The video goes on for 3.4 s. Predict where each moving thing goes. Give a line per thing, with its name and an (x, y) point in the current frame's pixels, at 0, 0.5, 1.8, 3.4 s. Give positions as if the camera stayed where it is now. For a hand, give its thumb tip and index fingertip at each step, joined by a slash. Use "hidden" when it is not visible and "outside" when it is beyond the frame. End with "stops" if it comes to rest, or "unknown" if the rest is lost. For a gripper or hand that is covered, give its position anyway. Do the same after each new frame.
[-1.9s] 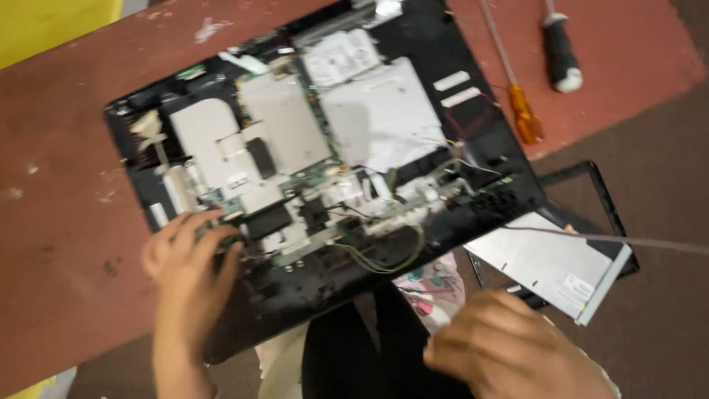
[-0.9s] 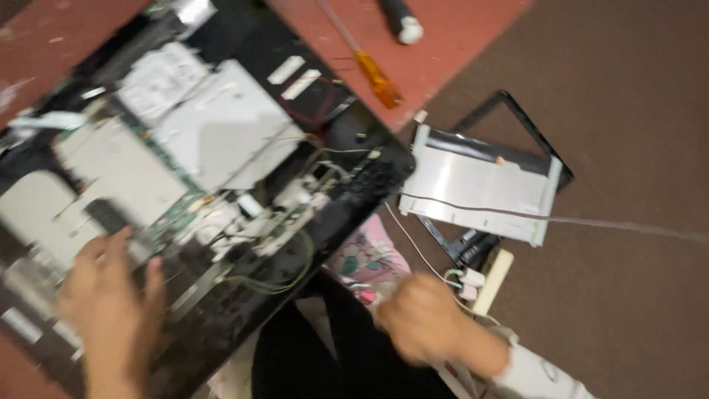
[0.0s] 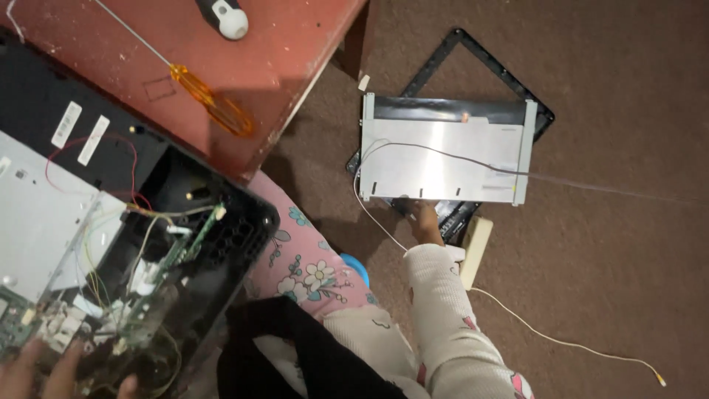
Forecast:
right hand: (407, 211)/(404, 202) (435, 179)/(421, 176) unknown

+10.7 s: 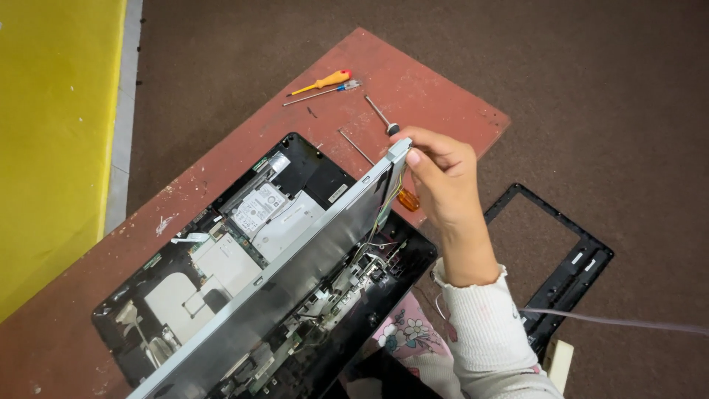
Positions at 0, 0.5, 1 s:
silver-backed LCD screen panel: (282, 283) (245, 326) (277, 353)
right hand: (406, 151)/(396, 131) (432, 141)/(426, 121) unknown

